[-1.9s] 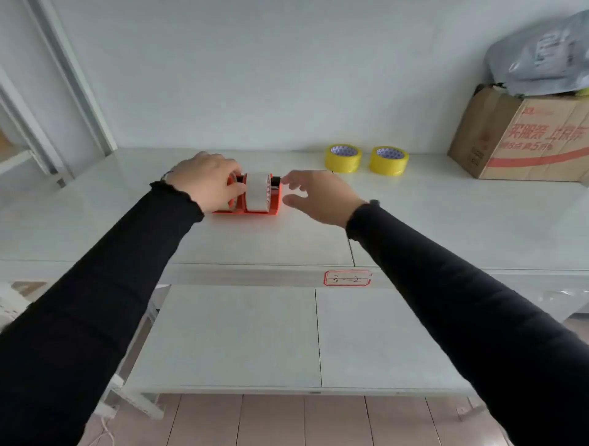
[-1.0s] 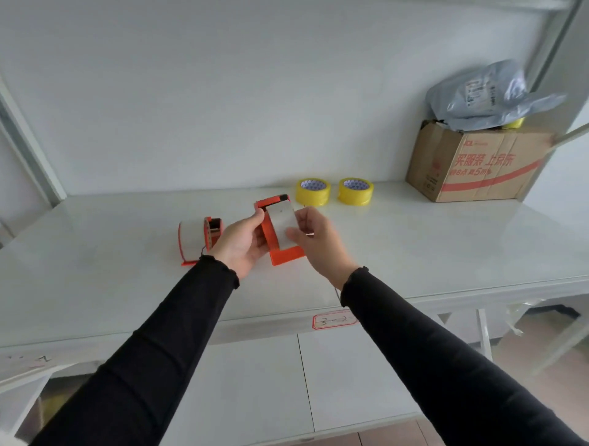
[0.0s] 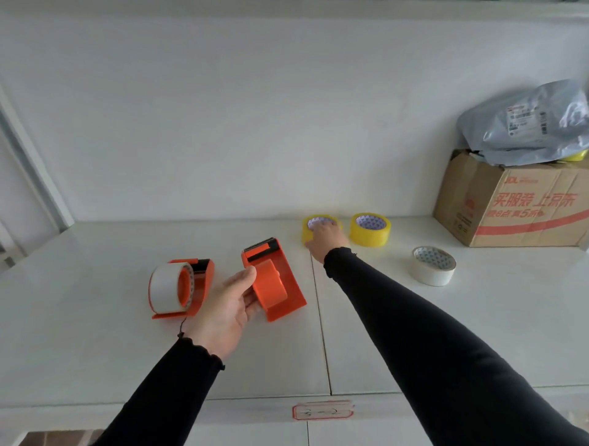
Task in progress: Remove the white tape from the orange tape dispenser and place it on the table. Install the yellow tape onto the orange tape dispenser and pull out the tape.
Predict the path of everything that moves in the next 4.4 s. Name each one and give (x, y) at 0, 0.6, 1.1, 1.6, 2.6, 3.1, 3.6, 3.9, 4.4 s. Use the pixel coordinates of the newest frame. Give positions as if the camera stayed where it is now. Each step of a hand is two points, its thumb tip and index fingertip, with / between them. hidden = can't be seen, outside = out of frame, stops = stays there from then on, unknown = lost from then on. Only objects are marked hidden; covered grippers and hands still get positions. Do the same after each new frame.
orange tape dispenser: (273, 280) (281, 248) (278, 246) (294, 254) (319, 285) (295, 251) (293, 237) (288, 232) (286, 219)
yellow tape roll: (321, 229) (304, 269) (293, 284) (306, 295) (307, 328) (290, 293) (289, 286) (283, 278) (283, 263)
left hand: (256, 269)/(268, 266) (284, 267)/(298, 257) (309, 289)/(311, 268) (329, 324)/(312, 272) (327, 320)/(327, 335) (297, 278)/(308, 302) (287, 270)/(301, 275) (274, 259)/(290, 266) (266, 252)/(286, 259)
right hand: (314, 241)/(313, 225) (320, 274)/(315, 276) (323, 276)/(323, 256) (330, 235)/(334, 251) (355, 166)/(354, 165) (316, 247)/(297, 265) (323, 246)/(304, 245) (317, 256)/(302, 250) (305, 259)/(288, 254)

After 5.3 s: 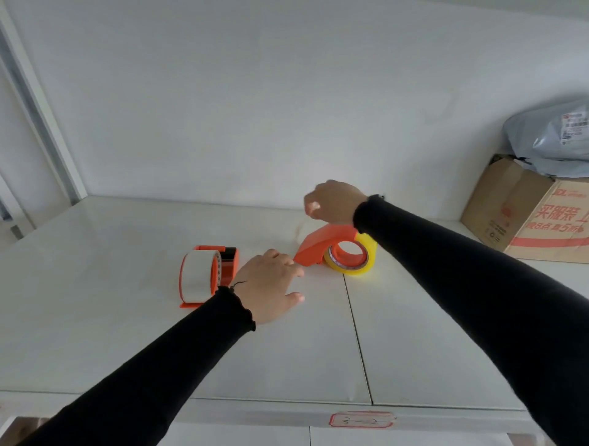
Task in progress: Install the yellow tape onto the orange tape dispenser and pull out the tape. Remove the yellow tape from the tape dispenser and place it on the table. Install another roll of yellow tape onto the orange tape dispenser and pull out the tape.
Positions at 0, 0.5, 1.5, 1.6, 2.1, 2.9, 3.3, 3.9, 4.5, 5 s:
orange tape dispenser: (327, 244) (322, 253) (383, 277) (382, 276) (423, 277) stops
orange tape dispenser: (219, 271) (219, 271) (219, 271) (219, 271) (208, 278) (322, 241) (333, 244) (320, 233) (314, 196) (324, 208)
white tape roll: (201, 277) (201, 277) (201, 277) (201, 277) (202, 283) (517, 309) (532, 336) (539, 334) stops
yellow tape roll: (351, 253) (348, 255) (414, 281) (415, 283) (426, 280) stops
yellow tape roll: (402, 227) (402, 227) (402, 227) (402, 227) (402, 227) (402, 227) (402, 227) (395, 226) (362, 212) (331, 251)
left hand: (305, 290)/(304, 267) (304, 294)/(301, 272) (317, 298)/(311, 277) (314, 292)/(311, 273) (184, 250)/(199, 270) (319, 258)/(333, 253) (331, 258)/(344, 252) (318, 237)/(325, 231) (324, 210)/(338, 203) (350, 246)/(336, 231)
right hand: (310, 209)/(311, 214) (307, 263)/(306, 245) (365, 276)/(355, 263) (365, 282)/(353, 257) (198, 275)/(208, 270) (505, 310)/(491, 297) (499, 314)/(495, 299) (412, 231)/(398, 226) (378, 224)/(378, 225) (352, 267)/(361, 244)

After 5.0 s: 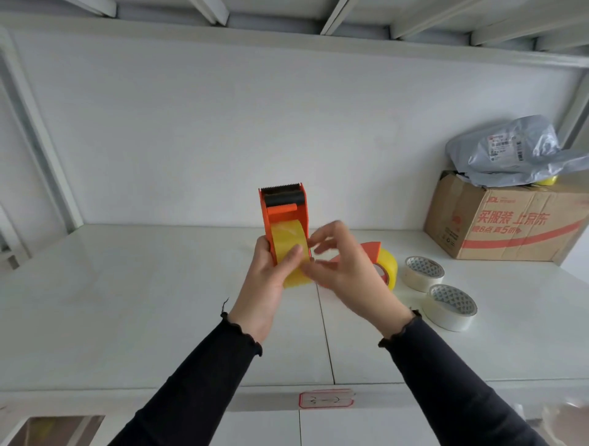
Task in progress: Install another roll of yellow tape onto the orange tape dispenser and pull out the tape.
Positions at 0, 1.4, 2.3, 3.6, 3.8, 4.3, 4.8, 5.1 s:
orange tape dispenser: (284, 219) (328, 275) (275, 226) (255, 295) (255, 295) (255, 295) (262, 308) (295, 318)
yellow tape roll: (291, 252) (323, 313) (270, 262) (289, 301) (289, 301) (289, 301) (294, 311) (331, 320)
left hand: (301, 245)/(294, 236) (342, 304)/(334, 298) (255, 241)/(264, 252) (203, 305)/(209, 296) (213, 302)/(215, 294) (208, 295)/(213, 275) (219, 296)/(225, 286) (237, 299)/(241, 288)
right hand: (305, 263)/(310, 243) (349, 189)/(346, 194) (313, 237)/(278, 251) (203, 261)/(208, 232) (228, 293)/(228, 244) (225, 250)/(235, 254) (252, 303)/(266, 294) (286, 314)/(295, 304)

